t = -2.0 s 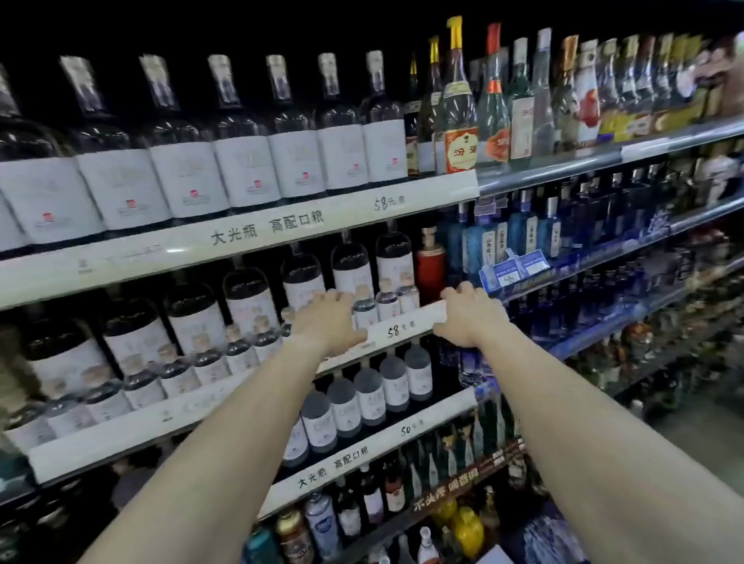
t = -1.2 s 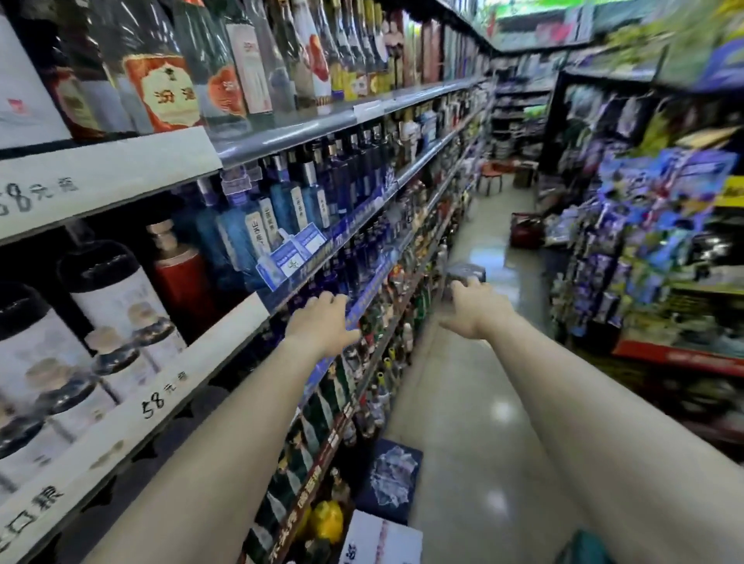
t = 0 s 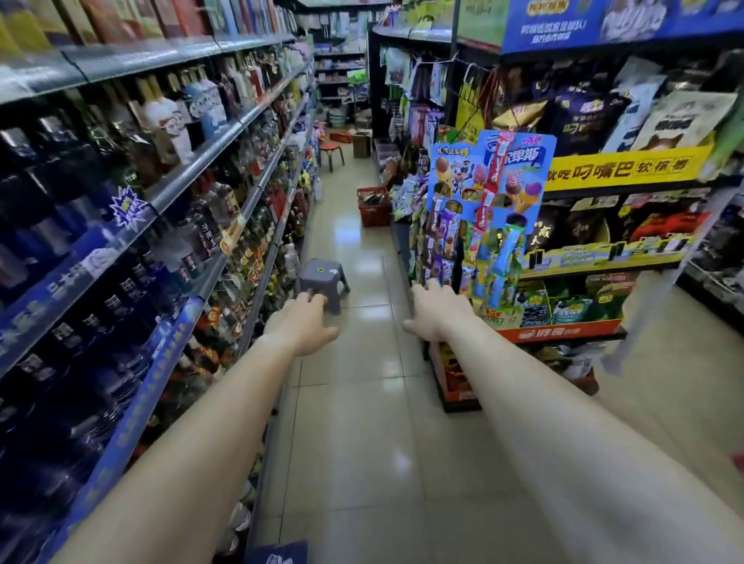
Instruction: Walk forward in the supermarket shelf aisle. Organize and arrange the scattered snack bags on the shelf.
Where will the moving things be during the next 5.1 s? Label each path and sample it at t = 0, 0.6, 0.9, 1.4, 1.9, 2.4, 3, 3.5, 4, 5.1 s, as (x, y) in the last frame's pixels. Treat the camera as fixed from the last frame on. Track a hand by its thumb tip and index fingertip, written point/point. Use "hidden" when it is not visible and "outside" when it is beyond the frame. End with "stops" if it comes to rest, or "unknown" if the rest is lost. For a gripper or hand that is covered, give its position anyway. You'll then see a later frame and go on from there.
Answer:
left hand: (337, 328)/(323, 300) (317, 229)/(310, 218) (320, 203)/(311, 194) (327, 175)/(321, 171) (329, 155)/(325, 151) (348, 144)/(345, 141) (380, 133)/(379, 132) (401, 135)/(408, 134) (399, 151)/(413, 152) (407, 246)/(418, 246)
right hand: (403, 323)/(417, 297) (362, 228)/(373, 217) (358, 203)/(368, 195) (363, 172)/(369, 167) (357, 153)/(364, 150) (371, 145)/(377, 144) (395, 137)/(402, 137) (409, 136)/(419, 138) (403, 153)/(413, 157) (407, 253)/(417, 258)

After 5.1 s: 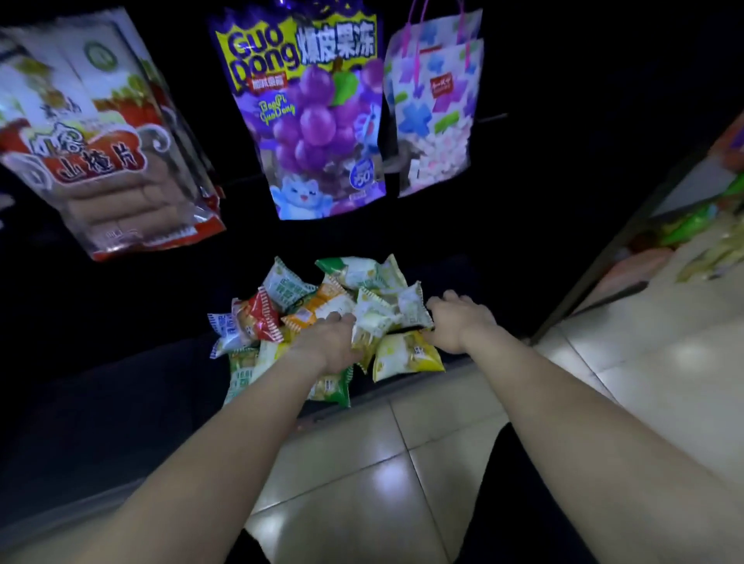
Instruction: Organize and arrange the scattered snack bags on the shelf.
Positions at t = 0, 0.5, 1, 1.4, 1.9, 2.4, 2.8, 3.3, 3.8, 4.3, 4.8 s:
olive and white snack bag: (403, 308) (403, 308) (403, 308) (402, 302) (449, 292) (453, 304) (449, 270) (465, 245) (460, 240) stops
left hand: (363, 350)/(352, 314) (396, 383)/(383, 336) (395, 327)/(390, 297) (390, 304)/(386, 283) (406, 306)/(398, 276) (459, 303)/(446, 274) (453, 267)/(433, 247) (465, 242)/(444, 228) (441, 265)/(424, 246) (386, 338)/(385, 315) (384, 345)/(385, 323)
right hand: (420, 336)/(430, 305) (473, 391)/(480, 351) (437, 337)/(446, 317) (396, 311)/(418, 305) (452, 306)/(464, 267) (463, 317)/(463, 275) (489, 298)/(495, 276) (481, 315)/(483, 303) (471, 303)/(475, 290) (422, 360)/(417, 330) (427, 367)/(434, 324)

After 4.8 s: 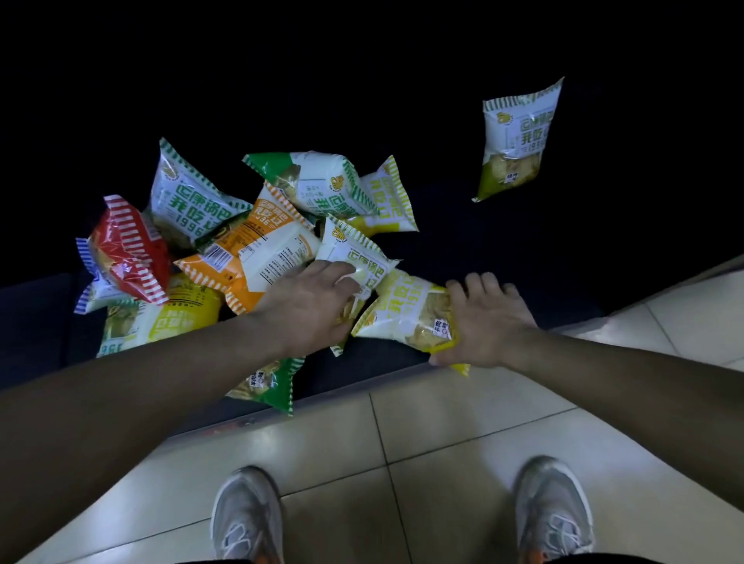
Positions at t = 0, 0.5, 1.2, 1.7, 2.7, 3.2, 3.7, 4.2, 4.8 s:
yellow and white snack bag: (412, 314) (429, 318) (493, 261) (540, 180) (541, 167) stops
olive and white snack bag: (352, 270) (352, 270) (352, 270) (352, 270) (352, 270) (352, 270) (345, 285) (393, 273) (535, 294)
left hand: (354, 321)/(362, 279) (370, 307)/(372, 267) (481, 284)/(457, 237) (544, 187)/(515, 141) (391, 238)/(371, 174) (291, 321)/(280, 252) (291, 305)/(281, 249) (296, 282)/(281, 220) (533, 301)/(523, 217)
right hand: (429, 362)/(450, 283) (436, 337)/(466, 299) (504, 321)/(516, 246) (561, 285)/(581, 245) (525, 235)/(541, 197) (368, 287)/(390, 250) (346, 293)/(390, 257) (411, 297)/(417, 215) (559, 335)/(561, 215)

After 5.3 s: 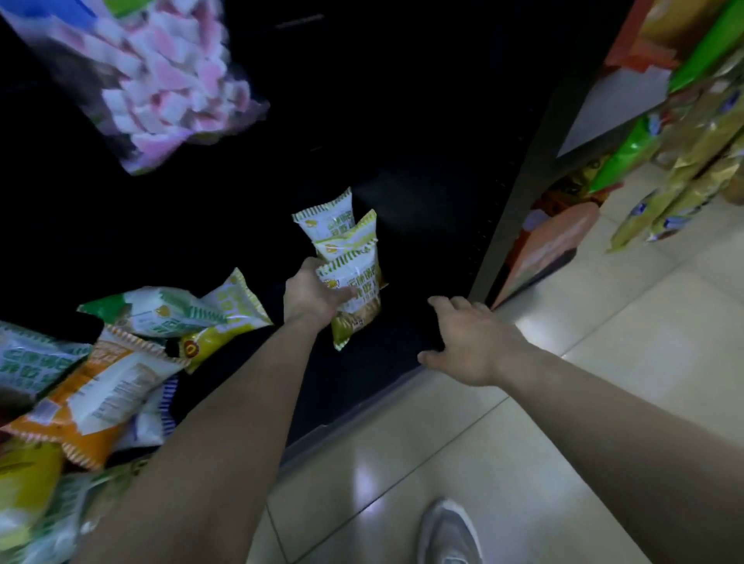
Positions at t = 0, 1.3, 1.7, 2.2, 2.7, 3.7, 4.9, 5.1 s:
olive and white snack bag: (352, 292) (372, 276) stops
green and white snack bag: (155, 312) (155, 312) (148, 312) (138, 299) (189, 387) (295, 380) (396, 318) (396, 318)
left hand: (358, 285)/(322, 261) (105, 391)/(91, 346) (56, 396)/(38, 350) (23, 389)/(5, 345) (133, 432)/(122, 324) (279, 386)/(264, 326) (384, 325)/(355, 276) (302, 362)/(282, 309)
right hand: (415, 353)/(430, 295) (207, 374)/(227, 316) (154, 338)/(170, 280) (116, 306)/(134, 257) (146, 400)/(159, 323) (311, 393)/(305, 302) (424, 367)/(436, 325) (380, 366)/(396, 324)

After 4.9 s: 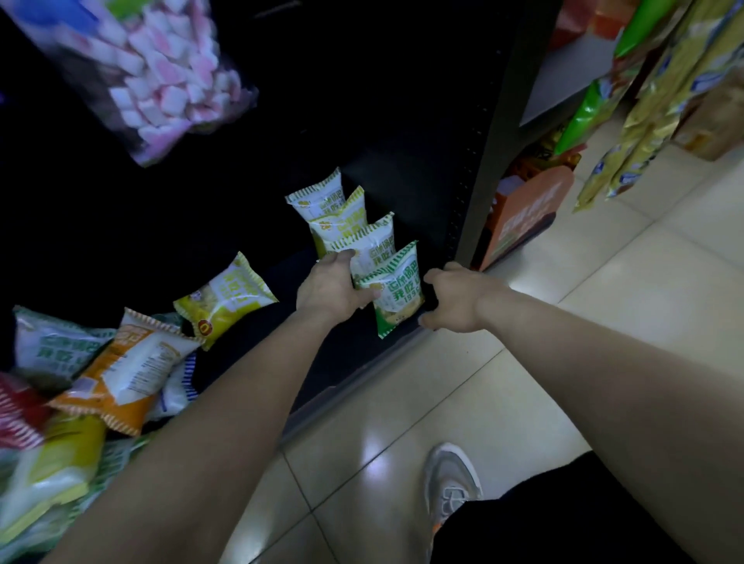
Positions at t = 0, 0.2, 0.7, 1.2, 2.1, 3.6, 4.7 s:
yellow and white snack bag: (224, 300) (224, 300) (224, 300) (224, 300) (231, 314) (272, 249) (260, 240)
left hand: (380, 290)/(351, 248) (310, 324)/(288, 281) (118, 404)/(89, 341) (133, 361)/(114, 313) (144, 349)/(118, 296) (270, 251)/(245, 231) (90, 381)/(59, 340)
right hand: (417, 321)/(426, 286) (378, 321)/(391, 286) (231, 370)/(243, 318) (234, 316)/(257, 292) (238, 334)/(240, 276) (325, 276)/(332, 252) (218, 321)/(224, 282)

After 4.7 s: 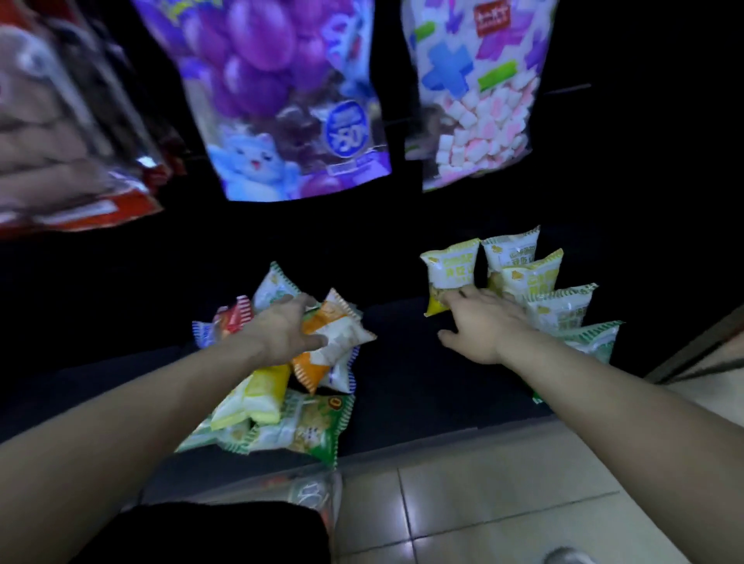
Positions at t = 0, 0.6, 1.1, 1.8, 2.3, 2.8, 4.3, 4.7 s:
orange and white snack bag: (330, 338) (330, 338) (318, 332) (394, 365) (422, 335) (417, 325) (461, 310) (452, 331)
left hand: (326, 338)/(311, 298) (259, 369)/(249, 328) (264, 366)/(253, 318) (383, 358)/(371, 293) (427, 321)/(390, 282) (423, 302)/(404, 274) (445, 313)/(409, 276) (440, 331)/(423, 291)
right hand: (436, 330)/(443, 298) (335, 336)/(354, 322) (327, 334)/(347, 318) (411, 376)/(417, 307) (450, 333)/(469, 297) (434, 324)/(446, 286) (455, 314)/(473, 276) (476, 317)/(490, 280)

